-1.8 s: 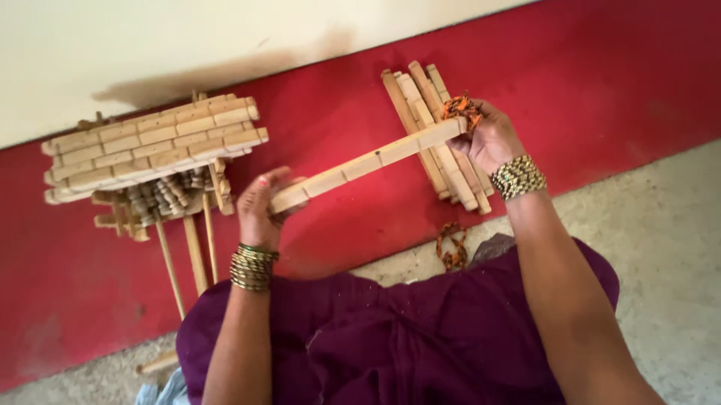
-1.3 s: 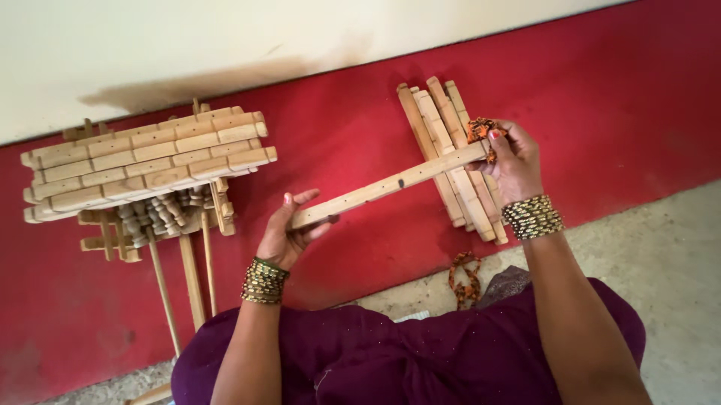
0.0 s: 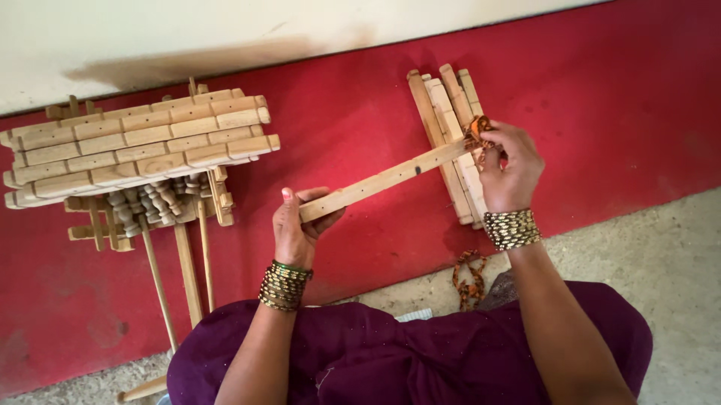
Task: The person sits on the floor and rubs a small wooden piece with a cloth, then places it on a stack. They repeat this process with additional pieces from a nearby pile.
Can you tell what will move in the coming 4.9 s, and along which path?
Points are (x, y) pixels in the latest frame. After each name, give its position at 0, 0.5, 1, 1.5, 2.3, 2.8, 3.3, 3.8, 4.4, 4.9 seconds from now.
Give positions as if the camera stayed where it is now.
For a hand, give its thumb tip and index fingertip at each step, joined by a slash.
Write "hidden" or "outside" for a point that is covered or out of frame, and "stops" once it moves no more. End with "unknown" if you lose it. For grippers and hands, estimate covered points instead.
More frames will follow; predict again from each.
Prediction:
grooved wooden slat with dark knot: (392, 178) (425, 187) (402, 184) (407, 181) (412, 177) (410, 197) (404, 194) (401, 177) (397, 172) (415, 176)
orange patterned cloth: (479, 130) (337, 230) (473, 131) (401, 158) (348, 201) (497, 134) (509, 121) (430, 154) (461, 134) (324, 223)
left hand: (282, 190)/(325, 193) (315, 205)/(353, 205) (303, 201)/(341, 202) (310, 208)/(345, 203) (312, 208)/(343, 204) (300, 204)/(330, 193) (298, 200)/(330, 211) (318, 211)/(332, 203) (299, 200)/(330, 196) (304, 204)/(337, 196)
right hand: (493, 142)/(485, 131) (348, 247)/(340, 237) (473, 144)/(473, 132) (412, 176)/(399, 171) (366, 219)/(356, 212) (510, 126)/(508, 119) (520, 116)/(520, 108) (440, 150)/(430, 140) (467, 125)/(462, 125) (332, 241)/(323, 227)

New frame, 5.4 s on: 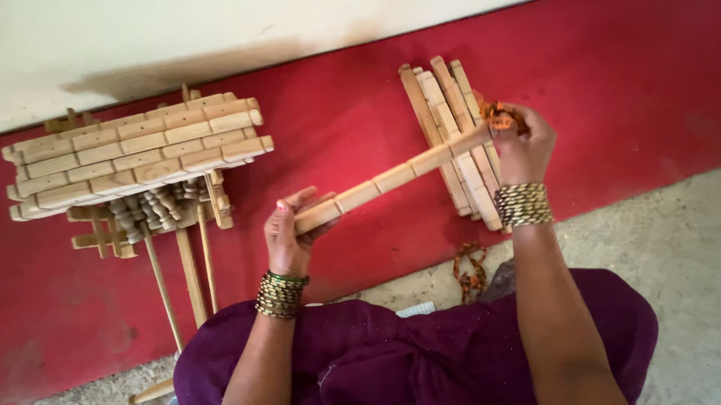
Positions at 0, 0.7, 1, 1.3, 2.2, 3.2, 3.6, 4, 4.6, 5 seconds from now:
grooved wooden slat with dark knot: (397, 177) (388, 172) (391, 168) (390, 171) (387, 175) (397, 165) (405, 177) (399, 168) (389, 166) (384, 162)
orange patterned cloth: (500, 117) (482, 132) (368, 174) (372, 172) (421, 134) (449, 123) (340, 193) (439, 136) (426, 131) (360, 165)
left hand: (280, 200)/(312, 192) (311, 203)/(328, 195) (321, 209)/(334, 195) (316, 211)/(333, 196) (309, 208)/(331, 194) (302, 193)/(327, 188) (310, 198)/(338, 193) (297, 197)/(334, 190) (284, 195)/(324, 189) (281, 197)/(319, 191)
right hand: (503, 113)/(500, 104) (496, 126)/(489, 115) (379, 186)/(370, 179) (391, 185)/(377, 181) (439, 142)/(437, 146) (447, 142)/(442, 128) (355, 203)/(344, 198) (444, 141)/(440, 130) (435, 141)/(436, 135) (362, 192)/(356, 190)

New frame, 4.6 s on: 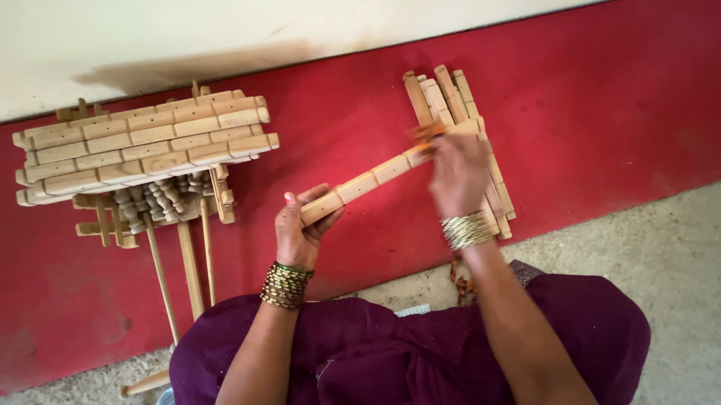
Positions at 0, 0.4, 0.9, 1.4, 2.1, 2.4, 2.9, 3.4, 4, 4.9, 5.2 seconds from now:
grooved wooden slat with dark knot: (390, 170) (385, 165) (390, 172) (385, 182) (379, 190) (395, 184) (393, 188) (389, 189) (393, 190) (393, 194) (393, 199)
orange patterned cloth: (427, 137) (362, 167) (441, 137) (474, 131) (446, 153) (323, 234) (439, 146) (376, 175) (484, 127) (410, 166) (430, 160)
left hand: (286, 194)/(325, 190) (282, 196)/(319, 191) (292, 193)/(327, 189) (309, 214)/(320, 206) (283, 210)/(304, 215) (307, 214)/(324, 213) (314, 217)/(328, 216) (306, 223)/(321, 218) (305, 212)/(331, 220) (298, 223)/(331, 224) (303, 222)/(336, 224)
right hand: (436, 147)/(436, 141) (363, 193)/(356, 192) (447, 138)/(448, 135) (489, 134)/(484, 118) (454, 160)/(450, 145) (335, 248)/(329, 242) (451, 159)/(445, 144) (394, 192)/(384, 184) (504, 137)/(494, 130) (415, 179)/(410, 178) (434, 160)/(428, 156)

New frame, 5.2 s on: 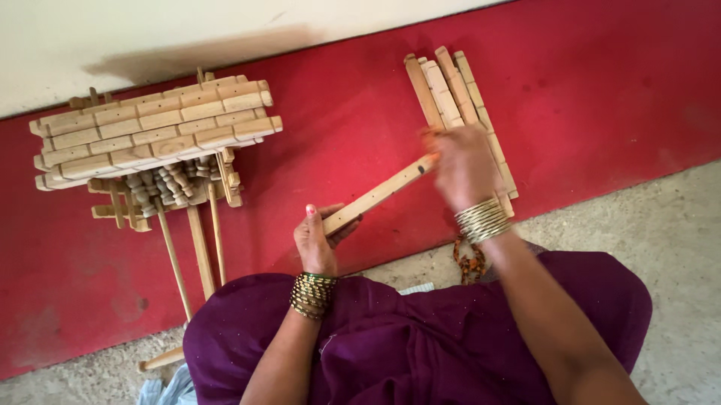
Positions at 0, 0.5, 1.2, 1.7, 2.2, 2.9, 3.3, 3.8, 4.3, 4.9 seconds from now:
grooved wooden slat with dark knot: (397, 182) (398, 185) (395, 188) (415, 192) (374, 195) (479, 115) (485, 117) stops
orange patterned cloth: (433, 143) (416, 154) (456, 138) (339, 210) (444, 188) (505, 141) (519, 130) (534, 117) (522, 117) (440, 145)
grooved wooden slat: (161, 151) (161, 151) (161, 151) (161, 151) (161, 151) (161, 151) (161, 151) (161, 151) (160, 154) (356, 199)
left hand: (308, 207)/(341, 209) (302, 210)/(335, 213) (303, 200)/(326, 209) (306, 207)/(326, 208) (272, 192)/(302, 181) (283, 195)/(305, 190) (287, 174)/(295, 164) (219, 150)/(223, 131) (208, 147)/(214, 138) (374, 185)/(382, 173)
right hand: (436, 143)/(430, 139) (421, 150)/(418, 165) (461, 125)/(463, 122) (342, 228)/(335, 216) (433, 198)/(420, 179) (498, 141)/(501, 128) (519, 125)/(518, 118) (540, 108)/(539, 103) (530, 111)/(526, 103) (459, 136)/(446, 132)

